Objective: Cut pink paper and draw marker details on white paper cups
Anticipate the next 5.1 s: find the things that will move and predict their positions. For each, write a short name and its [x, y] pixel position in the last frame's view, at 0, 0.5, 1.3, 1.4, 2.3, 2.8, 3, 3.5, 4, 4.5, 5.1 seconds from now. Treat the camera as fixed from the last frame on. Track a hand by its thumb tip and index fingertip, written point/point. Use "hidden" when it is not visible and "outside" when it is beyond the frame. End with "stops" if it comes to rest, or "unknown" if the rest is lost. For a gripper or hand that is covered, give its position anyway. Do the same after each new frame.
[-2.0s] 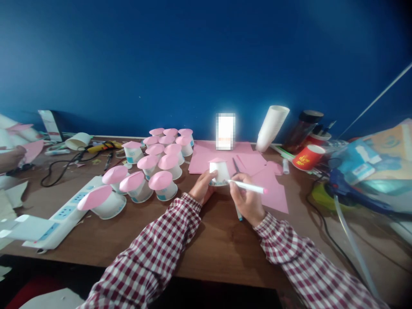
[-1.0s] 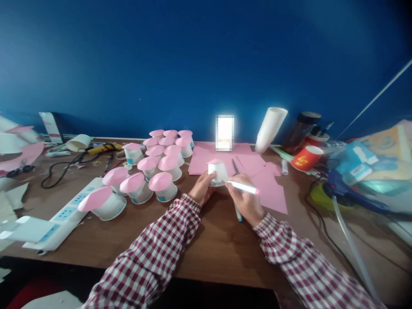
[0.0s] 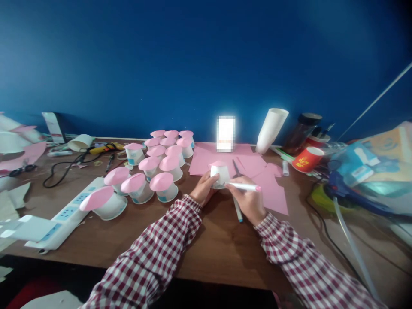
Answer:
white marker with pink end: [244, 186] [243, 183] [253, 184] [249, 184] [248, 187] [246, 186] [247, 185] [246, 186] [248, 187] stops
right hand: [227, 183]/[229, 184] [227, 183]/[227, 182] [234, 179]/[235, 181] [232, 181]/[233, 183] [230, 182]/[231, 183] [229, 183]/[228, 184] [228, 183]/[230, 185] [227, 184]/[231, 186] [231, 183]/[228, 184] stops

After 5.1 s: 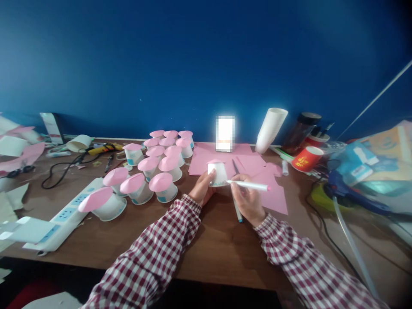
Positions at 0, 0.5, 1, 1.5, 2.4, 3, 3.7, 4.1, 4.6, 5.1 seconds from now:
white paper cup with pink top: [217, 173] [217, 173] [218, 173] [217, 173] [217, 173] [217, 173] [221, 176] [225, 175] [217, 171] [192, 172]
left hand: [216, 169]/[223, 167] [217, 169]/[222, 168] [217, 169]/[222, 171] [217, 168]/[222, 167] [217, 169]/[223, 169] [216, 168]/[222, 167] [223, 176]/[222, 169] [230, 187]/[220, 169] [224, 179]/[212, 166] [198, 180]/[193, 165]
right hand: [232, 182]/[231, 182] [230, 182]/[231, 183] [229, 183]/[230, 184] [235, 178]/[235, 183] [229, 184]/[229, 184] [236, 178]/[235, 177] [239, 176]/[236, 171] stops

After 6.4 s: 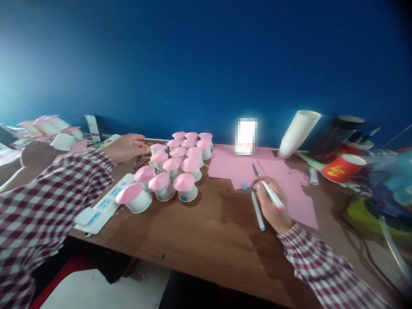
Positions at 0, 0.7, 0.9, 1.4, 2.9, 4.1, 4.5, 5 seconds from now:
white marker with pink end: [272, 195] [270, 195] [269, 194] [269, 195] [272, 193] [274, 196] [267, 200] [267, 207]
white paper cup with pink top: [192, 168] [192, 168] [192, 168] [196, 171] [239, 190] [235, 177] [234, 175] [232, 176]
left hand: [153, 149]/[147, 141] [217, 209]/[216, 190] [202, 172]/[192, 150] [198, 168]/[192, 156] [239, 195]/[237, 168] [231, 177]/[233, 172] stops
right hand: [258, 183]/[256, 180] [258, 185]/[255, 180] [258, 185]/[254, 180] [257, 185]/[254, 179] [261, 183]/[257, 178] [265, 182]/[261, 171] [258, 187]/[252, 178] [256, 191]/[250, 179]

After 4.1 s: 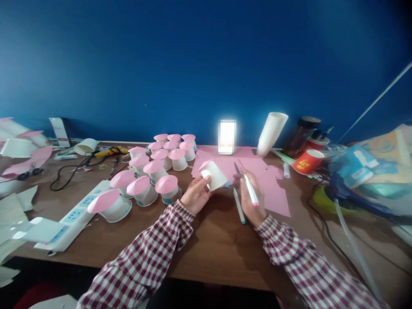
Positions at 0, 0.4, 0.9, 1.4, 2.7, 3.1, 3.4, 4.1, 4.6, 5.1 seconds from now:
white marker with pink end: [251, 191] [245, 194] [245, 200] [247, 195] [253, 191] [250, 189] [249, 189] [250, 191] [246, 192] [243, 195]
left hand: [211, 175]/[214, 171] [210, 173]/[216, 168] [210, 174]/[214, 169] [206, 171]/[215, 167] [212, 177]/[217, 175] [211, 176]/[216, 175] [211, 176]/[218, 175] [211, 175]/[218, 174] [213, 176]/[220, 175] [214, 177]/[221, 176]
right hand: [243, 178]/[240, 168] [236, 183]/[231, 175] [235, 187]/[229, 176] [235, 187]/[232, 176] [238, 186]/[235, 187] [235, 187]/[232, 186] [235, 187]/[232, 187] [234, 188]/[232, 187] [231, 190]/[230, 188] [229, 192]/[228, 192]

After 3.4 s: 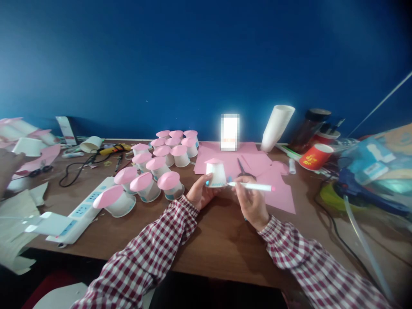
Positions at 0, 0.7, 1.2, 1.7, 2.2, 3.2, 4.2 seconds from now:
white marker with pink end: [252, 185] [253, 187] [249, 189] [246, 191] stops
right hand: [238, 183]/[235, 184] [237, 184]/[235, 183] [234, 187]/[232, 185] stops

